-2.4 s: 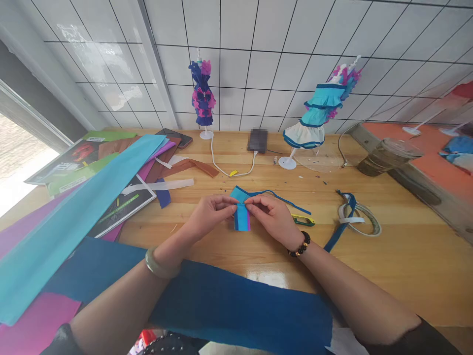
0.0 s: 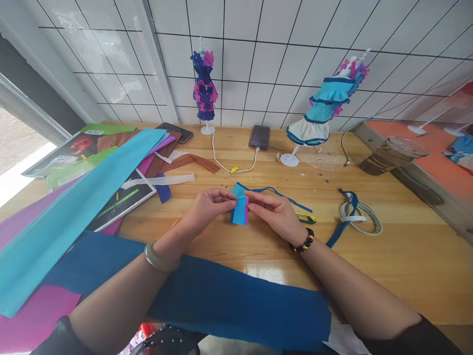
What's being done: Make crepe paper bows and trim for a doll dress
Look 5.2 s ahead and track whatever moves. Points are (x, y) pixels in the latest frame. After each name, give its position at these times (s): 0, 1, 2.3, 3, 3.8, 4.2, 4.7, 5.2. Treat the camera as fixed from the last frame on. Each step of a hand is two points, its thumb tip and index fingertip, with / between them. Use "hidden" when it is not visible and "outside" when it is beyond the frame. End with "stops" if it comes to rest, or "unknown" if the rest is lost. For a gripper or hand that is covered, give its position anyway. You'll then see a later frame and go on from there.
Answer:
left hand: (238, 203)/(237, 199) (239, 204)/(238, 201) (244, 208)/(242, 203) (240, 210)/(241, 208) (241, 207)/(240, 206) stops
right hand: (251, 207)/(243, 193) (251, 205)/(246, 203) (251, 206)/(247, 206) stops

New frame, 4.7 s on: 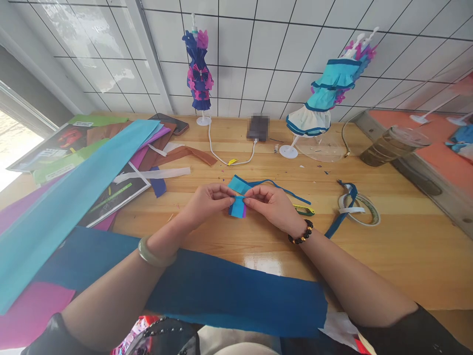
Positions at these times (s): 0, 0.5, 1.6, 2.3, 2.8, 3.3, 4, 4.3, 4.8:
right hand: (245, 201)/(244, 200) (247, 201)/(245, 200) (242, 207)/(244, 202) (247, 205)/(244, 204) (244, 205)/(246, 206) (244, 205)/(243, 198) (251, 196)/(246, 185) (247, 204)/(243, 198) (249, 201)/(245, 204)

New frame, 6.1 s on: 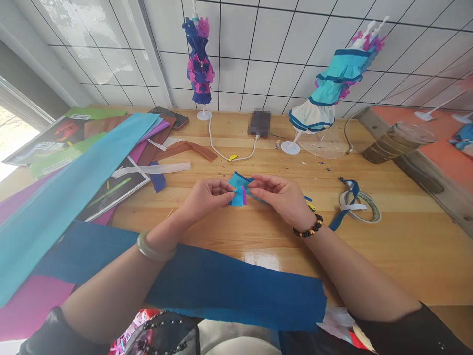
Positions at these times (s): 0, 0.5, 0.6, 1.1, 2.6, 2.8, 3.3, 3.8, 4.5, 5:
small turquoise crepe paper strip with magenta and dark blue edging: (239, 195) (240, 199) (240, 199) (240, 199) (242, 200) (242, 199) (242, 197) (242, 189) stops
left hand: (238, 195)/(235, 195) (239, 198)/(237, 197) (239, 198)/(238, 198) (238, 197)/(237, 198) (239, 202)/(245, 201) (238, 202)/(242, 197) (235, 200)/(239, 202) (234, 195)/(236, 197) (239, 200)/(239, 201) (243, 201)/(236, 204)
right hand: (252, 192)/(250, 177) (250, 196)/(247, 175) (250, 197)/(248, 173) (249, 197)/(246, 177) (248, 202)/(244, 203) (250, 201)/(247, 203) (249, 198)/(242, 187) (244, 195)/(240, 201) (247, 191)/(244, 201) (247, 194)/(243, 199)

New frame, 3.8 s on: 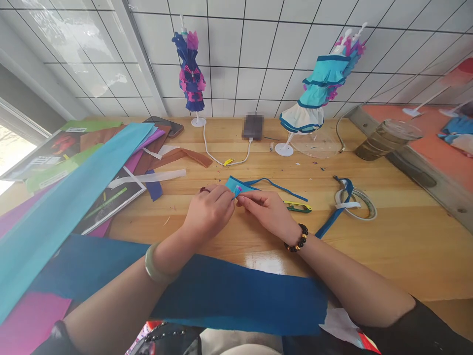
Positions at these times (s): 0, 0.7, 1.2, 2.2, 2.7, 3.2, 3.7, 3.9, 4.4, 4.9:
small turquoise crepe paper strip with magenta and dark blue edging: (237, 193) (238, 191) (240, 192) (236, 205) (237, 198) (237, 195) (236, 195) (236, 194) (235, 188) (237, 189)
left hand: (229, 199)/(232, 202) (235, 204)/(235, 206) (238, 205)/(232, 209) (232, 204)/(234, 205) (230, 197)/(230, 197) (231, 199)/(232, 193) stops
right hand: (239, 199)/(236, 206) (241, 195)/(240, 205) (242, 199)/(239, 204) (242, 209)/(236, 212) (237, 209)/(236, 195) (248, 200)/(242, 199) (247, 201)/(243, 200) (247, 201)/(240, 200) (246, 199)/(241, 195) (245, 202)/(244, 197)

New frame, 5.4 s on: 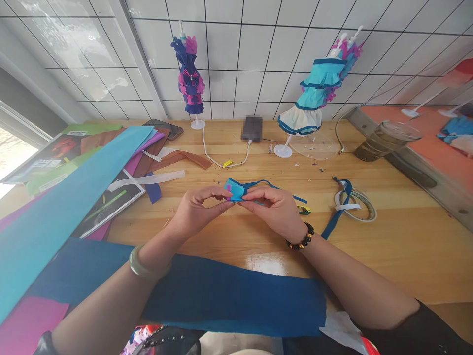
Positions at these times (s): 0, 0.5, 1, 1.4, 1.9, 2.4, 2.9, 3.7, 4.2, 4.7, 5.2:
left hand: (232, 205)/(232, 199) (233, 207)/(235, 203) (232, 207)/(233, 203) (231, 205)/(233, 203) (232, 206)/(234, 204) (232, 206)/(233, 204) (232, 205)/(232, 200) (233, 206)/(229, 190) (226, 194)/(232, 196) (228, 201)/(226, 202) (226, 197)/(226, 196)
right hand: (244, 204)/(243, 200) (243, 205)/(240, 201) (244, 202)/(239, 197) (244, 203)/(241, 198) (244, 204)/(243, 199) (243, 204)/(243, 200) (244, 202)/(243, 199) (245, 200)/(244, 198) (246, 204)/(239, 206) (243, 207)/(236, 208) (240, 203)/(240, 186)

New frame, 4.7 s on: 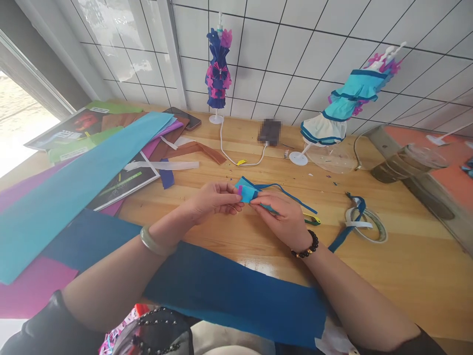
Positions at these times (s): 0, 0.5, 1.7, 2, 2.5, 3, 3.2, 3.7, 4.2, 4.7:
small turquoise crepe paper strip with magenta and dark blue edging: (246, 193) (246, 188) (252, 195) (251, 195) (252, 195) (251, 195) (251, 195) (251, 194) (253, 198) (252, 201)
right hand: (257, 206)/(249, 206) (255, 202)/(255, 185) (255, 198)/(252, 205) (255, 198)/(253, 205) (255, 197)/(253, 206) (255, 198)/(253, 205) (255, 198)/(252, 206) (255, 201)/(253, 198) stops

